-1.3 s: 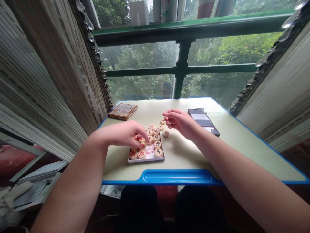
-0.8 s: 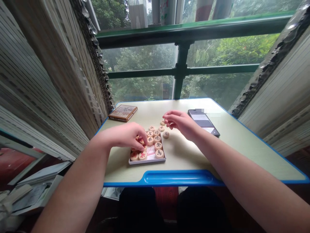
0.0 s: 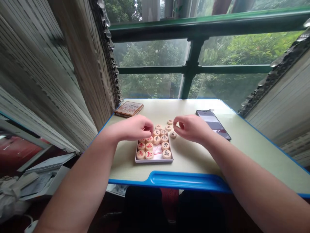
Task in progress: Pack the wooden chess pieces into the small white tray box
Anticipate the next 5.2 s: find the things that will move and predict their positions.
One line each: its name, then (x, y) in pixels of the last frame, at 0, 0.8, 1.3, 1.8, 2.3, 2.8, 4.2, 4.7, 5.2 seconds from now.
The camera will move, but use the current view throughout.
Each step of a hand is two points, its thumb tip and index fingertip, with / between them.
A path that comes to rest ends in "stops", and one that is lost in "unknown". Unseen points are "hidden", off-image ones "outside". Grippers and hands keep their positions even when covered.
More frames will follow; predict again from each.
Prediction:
round wooden chess piece: (173, 135) (160, 142) (156, 148) stops
round wooden chess piece: (169, 128) (169, 128) (169, 128) (169, 128) (169, 128) (168, 126) (163, 135) (158, 141) (157, 145)
left hand: (148, 134)/(151, 137) (153, 122)/(155, 124) (155, 123)/(157, 125) (155, 123)/(157, 126) (154, 129)/(158, 131) (155, 139)/(158, 139) (154, 135)/(157, 131) (153, 131)/(156, 132) (152, 130)/(156, 132)
right hand: (174, 127)/(174, 127) (159, 146)/(163, 142) (159, 148)/(161, 147) (162, 147)/(159, 152) (172, 124)/(167, 123) (171, 128)/(166, 127) (161, 139)/(161, 136) (156, 146)/(157, 143) (158, 149)/(156, 148)

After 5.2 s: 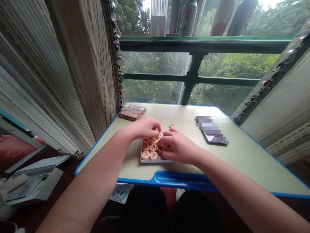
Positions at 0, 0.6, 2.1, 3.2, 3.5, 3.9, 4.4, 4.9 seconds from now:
round wooden chess piece: (161, 148) (161, 153) (163, 158) stops
left hand: (157, 133)/(160, 135) (157, 133)/(160, 135) (160, 139)/(161, 139) (163, 132)/(163, 133) (170, 126)/(167, 130) (173, 121)/(168, 126) (170, 128)/(167, 130) (169, 126)/(167, 123)
right hand: (162, 151)/(160, 150) (162, 148)/(162, 149) (174, 131)/(173, 130) (170, 131)/(169, 126) (171, 130)/(171, 129) (172, 127)/(172, 120) (171, 133)/(169, 128) (170, 128)/(169, 122)

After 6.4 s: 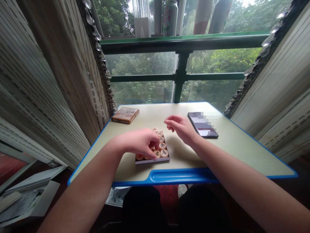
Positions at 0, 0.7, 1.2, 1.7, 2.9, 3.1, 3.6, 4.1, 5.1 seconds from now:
small white tray box: (152, 149) (152, 149) (152, 149) (151, 148) (156, 134) stops
round wooden chess piece: (157, 153) (159, 138) stops
round wooden chess piece: hidden (155, 130) (161, 129) hidden hidden hidden hidden (170, 116) (160, 122)
left hand: (157, 159)/(152, 151) (146, 129)/(136, 139) (148, 125)/(139, 133) (148, 132)/(139, 139) (155, 134)/(152, 135) (154, 138)/(153, 139) (151, 133)/(154, 135) (150, 124)/(153, 125) (162, 127)/(160, 122)
right hand: (165, 121)/(165, 123) (164, 131)/(164, 134) (162, 125)/(160, 129) (166, 136)/(164, 135) (163, 121)/(169, 123) (164, 120)/(168, 123) (164, 119)/(168, 122) (167, 113)/(169, 115) (163, 119)/(164, 124)

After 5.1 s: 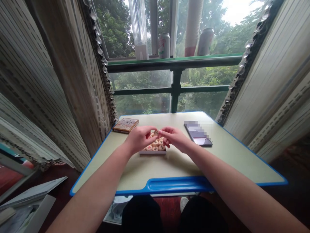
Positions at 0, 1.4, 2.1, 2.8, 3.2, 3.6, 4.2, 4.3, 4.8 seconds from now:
small white tray box: (153, 145) (153, 145) (153, 145) (153, 145) (153, 145) (153, 145) (153, 140) (153, 139) (152, 138)
left hand: (158, 137)/(156, 132) (146, 132)/(147, 133) (142, 130)/(145, 132) (145, 130)/(145, 132) (143, 129)/(144, 132) (144, 128)/(144, 130) (140, 122)/(144, 123) (139, 121)/(143, 122) (139, 120)/(143, 119)
right hand: (158, 130)/(160, 134) (166, 123)/(165, 131) (163, 132)/(162, 130) (164, 132)/(161, 131) (165, 133)/(161, 131) (166, 133)/(162, 130) (164, 131)/(162, 127) stops

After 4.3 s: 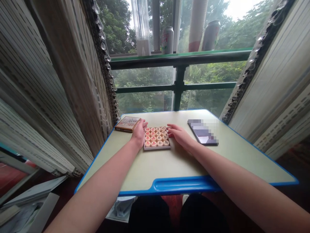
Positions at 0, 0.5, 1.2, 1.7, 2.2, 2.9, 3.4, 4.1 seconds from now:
left hand: (142, 119)/(146, 121) (142, 118)/(146, 118) (141, 119)/(144, 121) (139, 119)/(142, 119) (138, 119)/(145, 120) (143, 119)/(149, 122) (139, 121)/(142, 120) (138, 128)/(138, 124)
right hand: (168, 129)/(165, 124) (167, 129)/(166, 123) (169, 129)/(167, 126) (171, 125)/(167, 129) (176, 121)/(171, 125) (167, 122)/(164, 127) (163, 123)/(158, 123) (161, 124)/(156, 123)

